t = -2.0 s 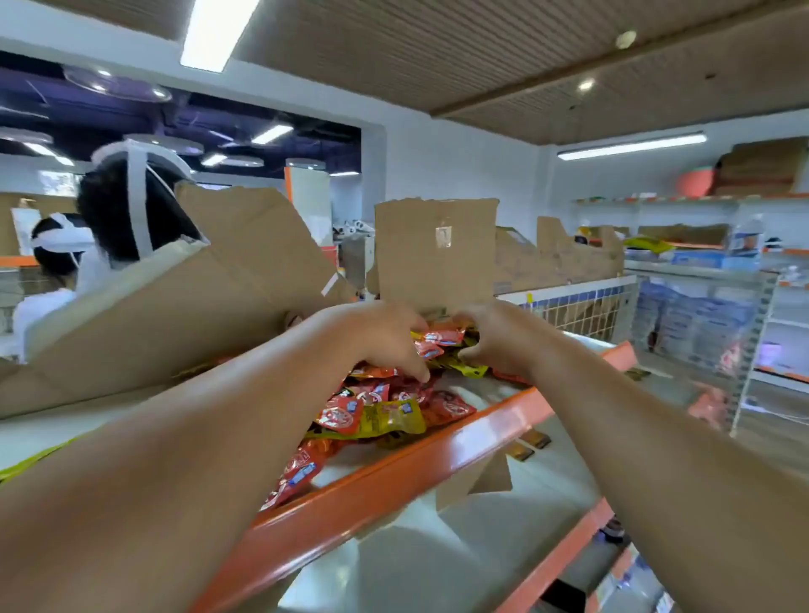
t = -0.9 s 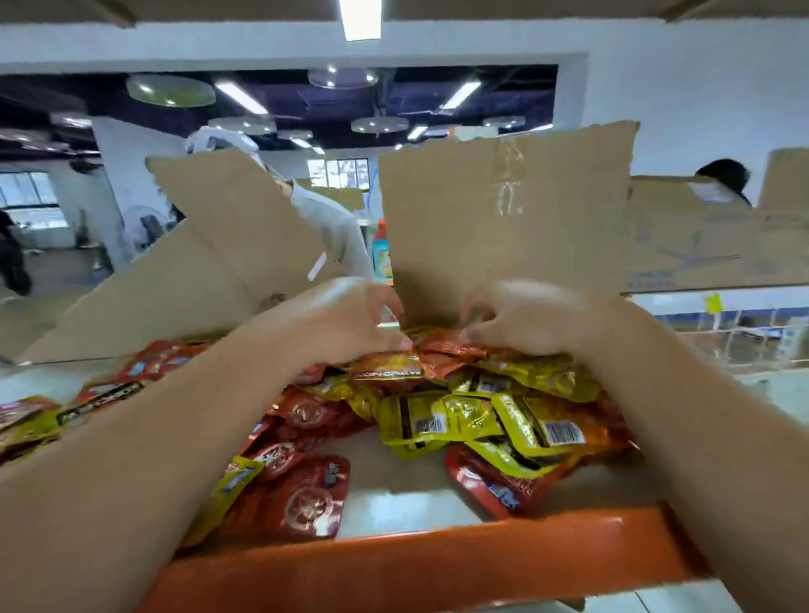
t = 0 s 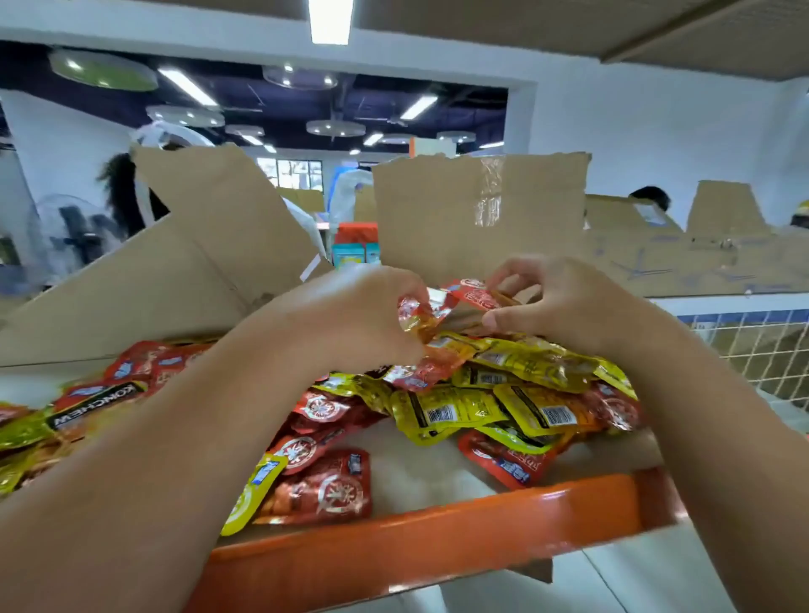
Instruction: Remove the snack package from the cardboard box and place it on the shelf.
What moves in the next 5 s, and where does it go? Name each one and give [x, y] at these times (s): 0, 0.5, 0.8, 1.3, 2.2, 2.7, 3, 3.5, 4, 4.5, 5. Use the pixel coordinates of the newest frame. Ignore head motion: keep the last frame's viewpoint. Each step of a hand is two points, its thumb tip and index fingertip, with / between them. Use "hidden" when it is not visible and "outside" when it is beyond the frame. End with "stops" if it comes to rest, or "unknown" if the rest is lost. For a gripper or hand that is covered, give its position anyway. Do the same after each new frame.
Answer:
red snack packet: [421, 313] [669, 335] outside outside [701, 507] [663, 493] [659, 488] [654, 487] [658, 495] stops
red snack packet: [480, 297] [804, 304] outside outside [744, 508] [695, 496] [685, 495] [684, 492] stops
left hand: [420, 344]/[437, 300] [659, 390]/[689, 300] outside outside [721, 519]/[693, 512] [690, 508]/[662, 497] [684, 501]/[654, 490] [678, 502]/[653, 488] [647, 504]/[625, 488] stops
right hand: [480, 322]/[485, 294] [769, 343]/[788, 308] outside outside [740, 499]/[744, 502] [712, 505]/[680, 487] [701, 504]/[673, 487] [699, 494]/[672, 483] stops

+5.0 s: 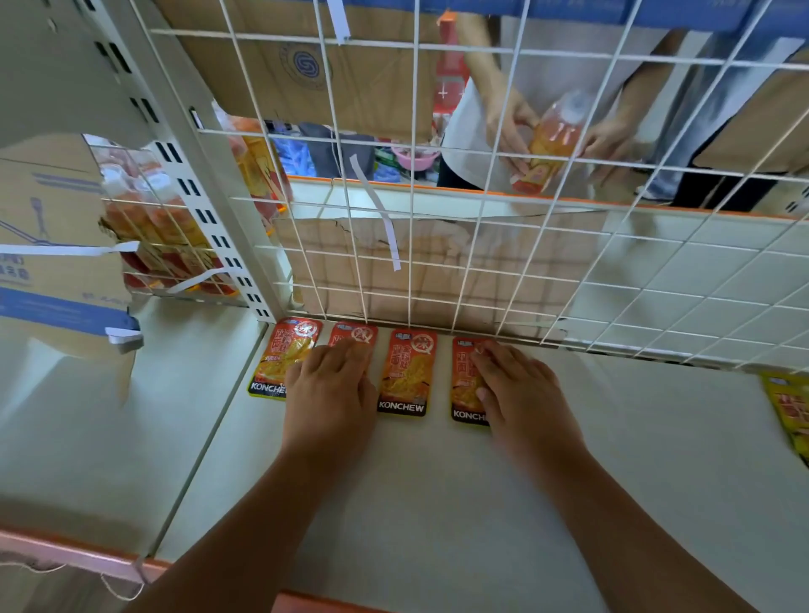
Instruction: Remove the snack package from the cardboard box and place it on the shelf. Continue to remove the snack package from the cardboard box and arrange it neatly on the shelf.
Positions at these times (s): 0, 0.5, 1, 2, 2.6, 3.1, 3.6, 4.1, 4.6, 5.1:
left hand: [359, 375]/[361, 348] [386, 392]/[365, 342] unknown
right hand: [483, 389]/[477, 359] [466, 374]/[472, 326] unknown

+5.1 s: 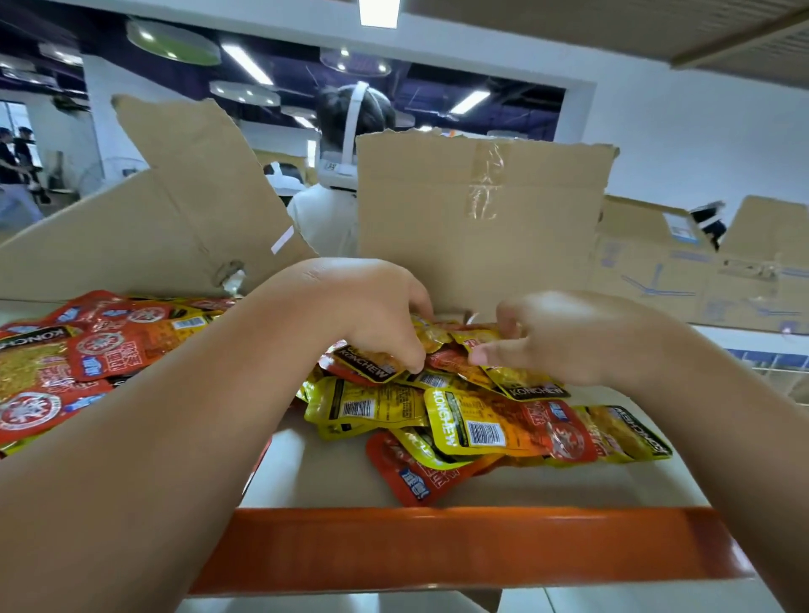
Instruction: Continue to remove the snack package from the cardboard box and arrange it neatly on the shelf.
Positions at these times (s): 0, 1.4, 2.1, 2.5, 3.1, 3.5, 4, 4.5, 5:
yellow snack packet: [392, 354] outside outside outside outside outside outside outside outside
yellow snack packet: [512, 367] outside outside outside outside outside outside [806, 509] [806, 509]
left hand: [422, 362]/[436, 313] outside outside outside outside/[799, 556] outside/[795, 554] outside/[796, 554] outside/[794, 553] outside
right hand: [471, 354]/[513, 347] outside outside outside outside outside/[805, 525] outside/[805, 522] outside outside

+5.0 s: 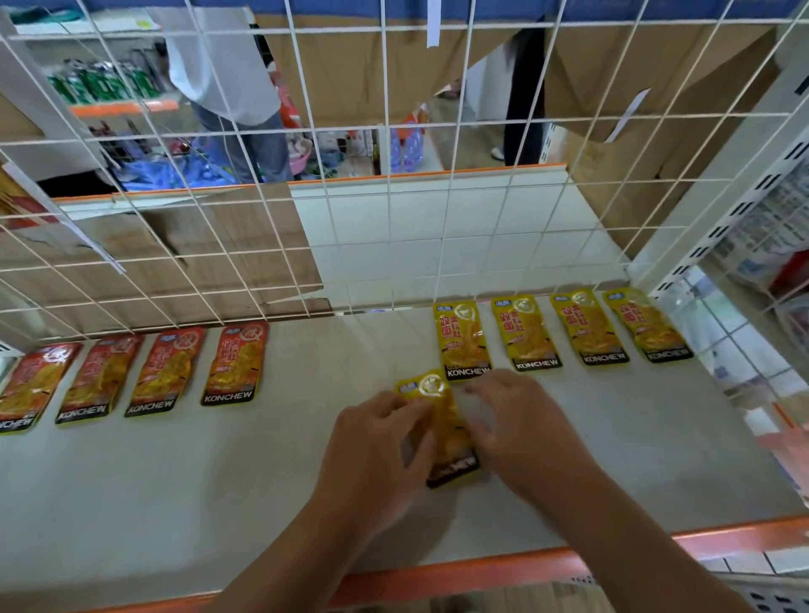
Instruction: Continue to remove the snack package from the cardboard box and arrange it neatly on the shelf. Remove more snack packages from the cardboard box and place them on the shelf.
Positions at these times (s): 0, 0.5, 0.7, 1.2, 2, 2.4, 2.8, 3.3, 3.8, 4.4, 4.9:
yellow snack packet: [439, 427] [439, 410] [464, 357] [458, 339] [455, 336] [454, 334] [454, 333] [456, 332] [458, 382] hidden hidden
left hand: [428, 433]/[429, 408] [388, 386]/[383, 353] [387, 386]/[378, 350] [385, 387]/[380, 354] [384, 389]/[380, 360] [383, 388]/[381, 362] [384, 389]/[382, 362] [384, 388]/[382, 361] [326, 339]/[313, 296] unknown
right hand: [464, 417]/[466, 397] [439, 442]/[454, 402] [454, 382]/[482, 366] [445, 358]/[477, 341] [430, 353]/[474, 330] [440, 357]/[474, 325] [441, 355]/[475, 329] [439, 349]/[478, 322] [378, 288]/[390, 247] unknown

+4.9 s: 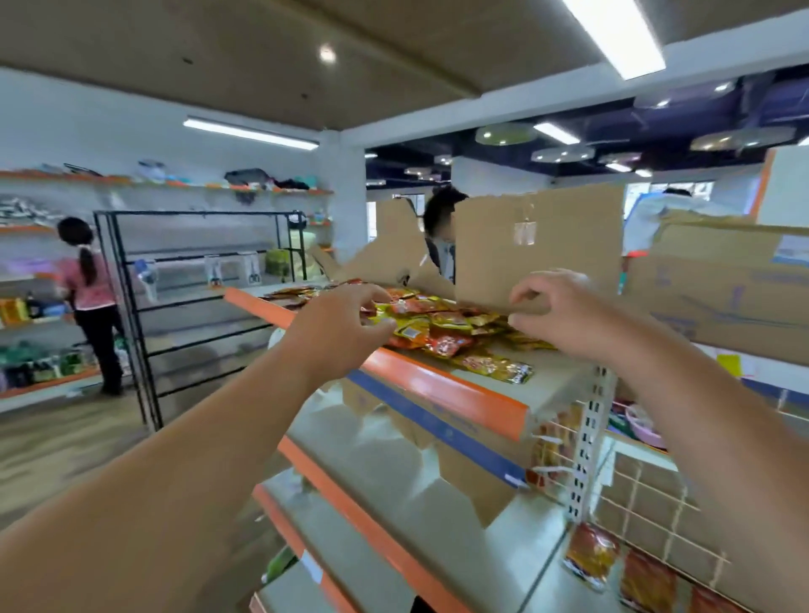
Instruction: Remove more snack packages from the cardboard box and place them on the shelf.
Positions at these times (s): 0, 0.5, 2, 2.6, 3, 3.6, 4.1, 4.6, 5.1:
red snack packet: hidden hidden [465, 288] [462, 318] [457, 318] [463, 308] [464, 303] [569, 313] outside
yellow snack packet: hidden hidden hidden [543, 317] [534, 347] [530, 340] [542, 334] [683, 352] hidden
left hand: [392, 319]/[393, 297] [424, 295]/[424, 284] [459, 279]/[452, 285] [445, 324]/[475, 307] [443, 302]/[465, 314] [460, 320]/[459, 315] [454, 313]/[471, 296] [558, 332]/[577, 310] outside
right hand: [498, 318]/[506, 309] [469, 293]/[467, 282] [540, 331]/[536, 343] [556, 298]/[540, 286] [513, 343]/[533, 334] [512, 333]/[522, 333] [526, 339]/[540, 322] [676, 370]/[713, 334] unknown

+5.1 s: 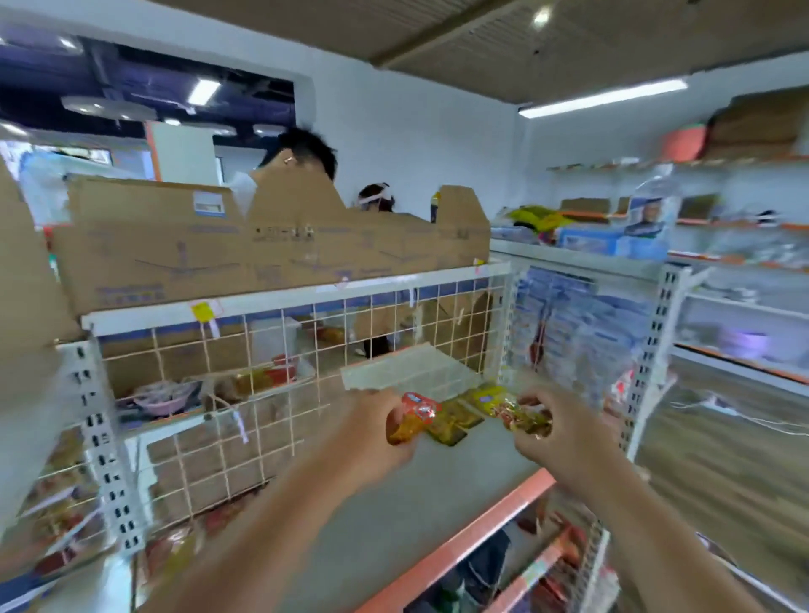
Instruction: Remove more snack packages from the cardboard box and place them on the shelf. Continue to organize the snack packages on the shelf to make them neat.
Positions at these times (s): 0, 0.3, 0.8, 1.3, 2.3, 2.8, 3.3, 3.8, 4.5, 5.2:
red snack packet: [411, 417] [413, 452] [411, 477] [370, 465] [363, 458] [364, 447] [371, 457] stops
yellow snack packet: [516, 412] [490, 456] [442, 472] [416, 467] [431, 462] [460, 429] [462, 411] [459, 412] [464, 415] [461, 419]
left hand: [414, 441]/[397, 423] [420, 469]/[403, 454] [420, 505]/[405, 481] [388, 474]/[367, 477] [381, 461]/[365, 464] [403, 454]/[390, 445] [429, 440]/[416, 434] stops
right hand: [514, 439]/[511, 404] [495, 475]/[487, 451] [446, 483]/[444, 476] [422, 485]/[420, 468] [435, 471]/[424, 452] [457, 438]/[457, 417] [459, 417]/[466, 405] [456, 417]/[463, 405] [479, 416]/[463, 406] [475, 433]/[454, 416]

